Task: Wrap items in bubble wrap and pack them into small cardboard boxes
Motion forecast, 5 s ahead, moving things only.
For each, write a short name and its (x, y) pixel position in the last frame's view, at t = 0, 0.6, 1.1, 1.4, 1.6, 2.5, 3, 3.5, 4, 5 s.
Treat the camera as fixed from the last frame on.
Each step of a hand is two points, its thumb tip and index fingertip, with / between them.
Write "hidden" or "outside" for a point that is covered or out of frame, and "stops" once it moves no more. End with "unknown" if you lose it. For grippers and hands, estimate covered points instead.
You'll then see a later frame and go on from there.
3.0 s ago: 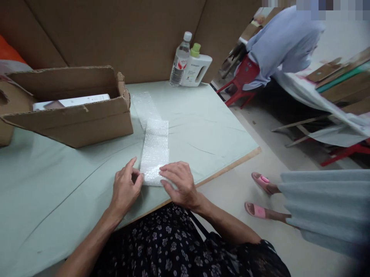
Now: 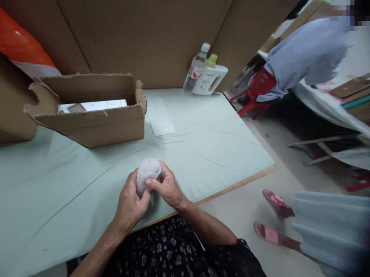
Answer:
small cardboard box holding a white carton: (92, 113) (92, 113) (92, 113) (92, 113) (92, 113) (92, 113) (92, 113) (99, 115) (96, 142) (251, 119)
bubble wrap strip: (148, 174) (142, 173) (132, 176) (133, 148) (131, 80) (127, 99) (128, 102) (135, 107) (143, 135) hidden
left hand: (148, 185)/(141, 169) (132, 186)/(136, 167) (133, 174)/(136, 166) (117, 162)/(124, 148) (117, 154)/(123, 147) (129, 164)/(133, 156) (114, 160)/(117, 157) (92, 137)/(83, 130) (84, 165)/(68, 152) (219, 110)/(215, 110)
right hand: (145, 181)/(148, 164) (147, 182)/(143, 154) (134, 180)/(135, 161) (138, 143)/(141, 131) (142, 76)/(150, 63) (136, 106)/(137, 104) (139, 89)/(140, 90) (140, 129)/(143, 123) (143, 155)/(145, 145) (250, 143)/(262, 131)

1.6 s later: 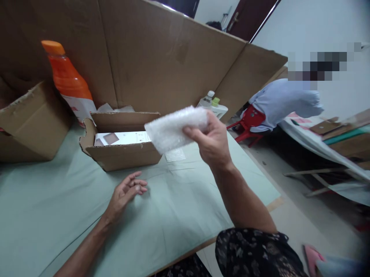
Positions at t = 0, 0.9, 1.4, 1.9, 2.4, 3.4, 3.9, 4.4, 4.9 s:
small cardboard box holding a white carton: (124, 142) (124, 142) (124, 142) (125, 143) (123, 171) (252, 153) (244, 139) (238, 127) (238, 127)
bubble wrap strip: (175, 129) (153, 133) (155, 136) (156, 137) (164, 165) hidden hidden hidden hidden
thin clear bubble wrap sheet: (175, 155) (175, 155) (175, 155) (175, 155) (175, 155) (175, 155) (175, 155) (175, 155) (144, 144)
left hand: (140, 183)/(140, 174) (146, 193)/(147, 183) (135, 189)/(134, 184) (117, 165)/(107, 156) (109, 194)/(93, 180) (223, 142)/(220, 142) (218, 152)/(218, 147) (185, 206)/(196, 200) (127, 191)/(136, 179)
right hand: (181, 126)/(186, 115) (159, 138)/(159, 136) (166, 127)/(165, 127) (157, 158)/(160, 151) (163, 184)/(163, 174) (255, 175)/(263, 164) unknown

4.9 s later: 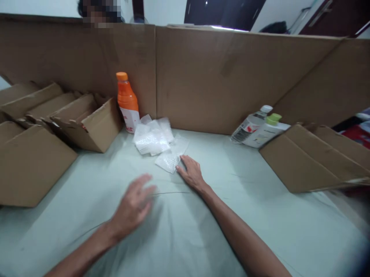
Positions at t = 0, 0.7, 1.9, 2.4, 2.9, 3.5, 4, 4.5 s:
thin clear bubble wrap sheet: (172, 156) (169, 153) hidden hidden hidden (183, 146) hidden hidden
small cardboard box holding red snack packets: hidden (76, 175) (144, 174) (148, 182) (135, 174) (135, 173) (143, 162) (146, 156)
bubble wrap strip: hidden hidden hidden (154, 135) (211, 184) (214, 187) (214, 187) (212, 181)
left hand: (145, 198)/(155, 189) (51, 210)/(45, 198) (129, 199)/(122, 190) (128, 206)/(125, 208) (128, 202)/(119, 191) (129, 202)/(120, 189) (132, 187)/(125, 178) unknown
right hand: (179, 167)/(180, 157) (177, 165)/(177, 158) (187, 171)/(182, 169) (158, 133)/(162, 135) (214, 188)/(212, 183) (223, 202)/(220, 189) (173, 186)/(175, 166) (205, 210)/(202, 197)

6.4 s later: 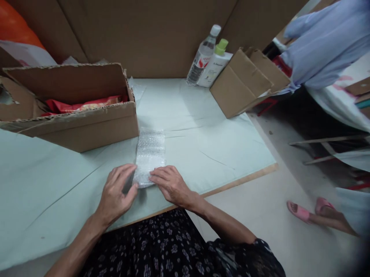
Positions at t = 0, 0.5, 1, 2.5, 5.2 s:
small cardboard box holding red snack packets: (72, 108) (72, 108) (72, 108) (72, 108) (101, 147)
bubble wrap strip: (150, 158) (152, 163) (150, 174) (138, 176) (128, 159)
left hand: (135, 181)/(137, 167) (138, 179)/(141, 173) (139, 188)/(146, 179) (138, 184)/(143, 179) unknown
right hand: (155, 183)/(147, 180) (162, 182)/(158, 173) (155, 186)/(150, 179) (143, 183)/(144, 169) (152, 180)/(165, 124)

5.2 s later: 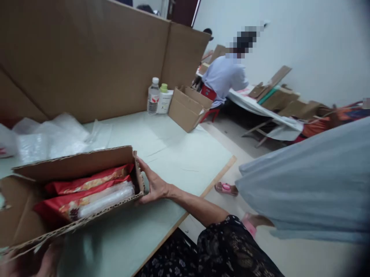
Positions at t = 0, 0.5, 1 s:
small cardboard box holding red snack packets: (72, 199) (226, 141) (220, 131)
right hand: (135, 213)/(136, 155) (228, 158)/(243, 148) (221, 151)/(235, 141)

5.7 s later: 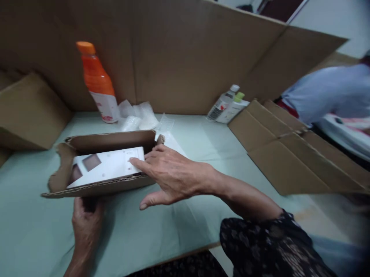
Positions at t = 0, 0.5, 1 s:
small cardboard box holding a white carton: (104, 167) (103, 158) (103, 155)
bubble wrap strip: (172, 143) (172, 143) (175, 159)
left hand: (105, 196)/(93, 191) (107, 190)/(92, 191) (118, 214)/(99, 201)
right hand: (135, 206)/(133, 168) (153, 193)/(153, 167) (183, 173)/(179, 173)

